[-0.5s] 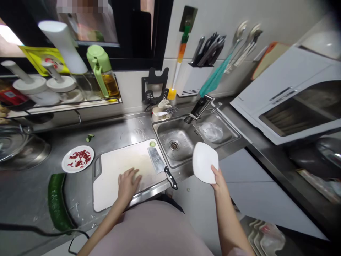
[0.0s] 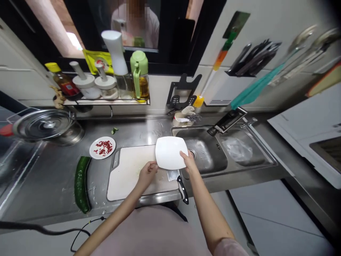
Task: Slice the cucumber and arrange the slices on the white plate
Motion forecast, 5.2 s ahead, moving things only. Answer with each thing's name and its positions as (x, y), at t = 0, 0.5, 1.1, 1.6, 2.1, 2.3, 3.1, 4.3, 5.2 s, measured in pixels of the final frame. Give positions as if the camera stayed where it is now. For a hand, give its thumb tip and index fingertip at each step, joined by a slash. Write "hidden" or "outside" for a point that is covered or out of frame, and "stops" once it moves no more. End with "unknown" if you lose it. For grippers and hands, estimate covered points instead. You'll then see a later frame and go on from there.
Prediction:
white square plate: (171, 153) (152, 136) (150, 134) stops
long green cucumber: (81, 184) (81, 184) (81, 184) (81, 184) (81, 184) (81, 184) (80, 180) (118, 178) (118, 178)
black-handled cleaver: (177, 180) (177, 180) (177, 180) (177, 180) (177, 180) (177, 180) (177, 180) (174, 174) (167, 169)
left hand: (158, 166)/(157, 163) (143, 146)/(141, 145) (140, 145)/(139, 143) (139, 145)/(138, 143) (137, 144)/(132, 141) unknown
right hand: (180, 151)/(182, 149) (160, 136)/(161, 133) (157, 137)/(161, 135) (157, 137)/(162, 135) (163, 136)/(167, 133) (173, 149)/(174, 147) (179, 166)/(180, 165) (174, 175)/(179, 175) (171, 176)/(171, 174)

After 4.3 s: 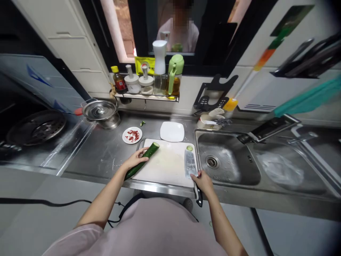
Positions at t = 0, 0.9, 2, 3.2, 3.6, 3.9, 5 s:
black-handled cleaver: (192, 173) (185, 166) (169, 157) (163, 157) (162, 154) (163, 156) (164, 157)
left hand: (148, 158)/(150, 147) (149, 163)/(154, 154) (155, 161)/(159, 153) stops
right hand: (192, 174)/(197, 176) (189, 174)/(189, 173) (172, 164)/(172, 165) (167, 168)/(164, 164) (166, 165)/(163, 163) (167, 167)/(164, 163) (168, 169)/(165, 165)

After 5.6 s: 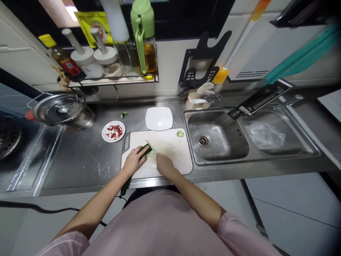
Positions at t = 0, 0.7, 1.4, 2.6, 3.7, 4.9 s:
long green cucumber: (132, 164) (133, 163) (136, 160) (139, 157) stops
black-handled cleaver: (154, 151) (153, 151) (166, 152) (172, 154) (167, 149) (154, 152)
thin cucumber slice: hidden hidden (155, 147) (140, 138) (136, 137) (136, 137)
left hand: (144, 155)/(148, 146) (144, 156)/(148, 146) (141, 150)/(139, 141) (137, 137)/(136, 136) (137, 140)/(137, 138) (146, 152)/(149, 147)
right hand: (160, 162)/(157, 159) (159, 161)/(156, 157) (172, 157)/(168, 150) (177, 159)/(174, 152) (173, 155)/(171, 152) (159, 159)/(157, 157)

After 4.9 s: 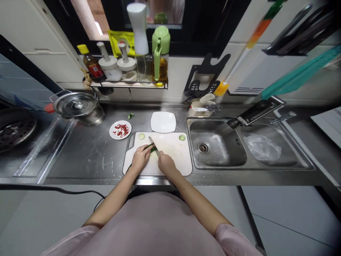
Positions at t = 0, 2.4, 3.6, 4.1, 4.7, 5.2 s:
black-handled cleaver: (157, 151) (155, 150) (171, 152) (172, 155) stops
thin cucumber slice: hidden hidden (162, 147) (160, 151) (147, 137) (146, 136)
left hand: (150, 151)/(153, 146) (150, 150)/(153, 147) (152, 144)/(152, 140) (159, 148)/(160, 147) (146, 137)/(145, 137) (142, 135)/(142, 133)
right hand: (161, 158)/(160, 156) (159, 159)/(156, 155) (177, 154)/(173, 148) (175, 156)/(171, 151) (180, 159)/(175, 152) (181, 159)/(177, 153)

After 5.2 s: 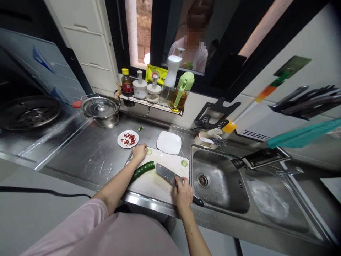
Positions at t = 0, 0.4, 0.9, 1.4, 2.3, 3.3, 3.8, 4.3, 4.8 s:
black-handled cleaver: (173, 179) (173, 178) (171, 172) (158, 169) (156, 169) (156, 169) (156, 170) (155, 170) (163, 167)
left hand: (146, 149)/(147, 148) (146, 147)/(145, 147) (148, 165)/(151, 163) (150, 167)/(154, 165) (149, 168)/(154, 165) (150, 167)/(154, 165) (150, 167)/(154, 165) (150, 167)/(154, 165) (151, 164)/(153, 161)
right hand: (179, 186)/(176, 177) (178, 184)/(175, 177) (170, 177)/(168, 177) (160, 178)/(159, 176) (159, 183)/(156, 176) (159, 181)/(156, 175) (159, 183)/(157, 176) (158, 181)/(156, 174) (168, 177)/(164, 171)

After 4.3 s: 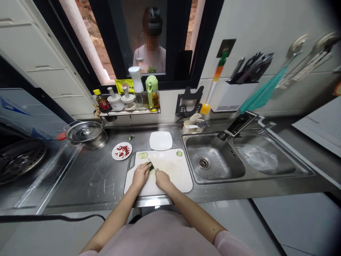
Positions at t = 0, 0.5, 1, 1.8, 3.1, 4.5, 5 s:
black-handled cleaver: (155, 169) (160, 163) (168, 159) (175, 163) (160, 166) (157, 171) (156, 169)
thin cucumber slice: hidden hidden (155, 157) (149, 154) stops
left hand: (148, 168)/(152, 164) (149, 165)/(150, 161) (152, 153)/(152, 152) (147, 153)/(147, 152) (149, 166)/(151, 164) (151, 169)/(153, 166) (151, 169)/(154, 166)
right hand: (160, 178)/(157, 173) (167, 170)/(163, 166) (172, 161)/(166, 154) (181, 166)/(175, 159) (163, 171)/(162, 170) (162, 183)/(159, 178) (161, 180)/(158, 175)

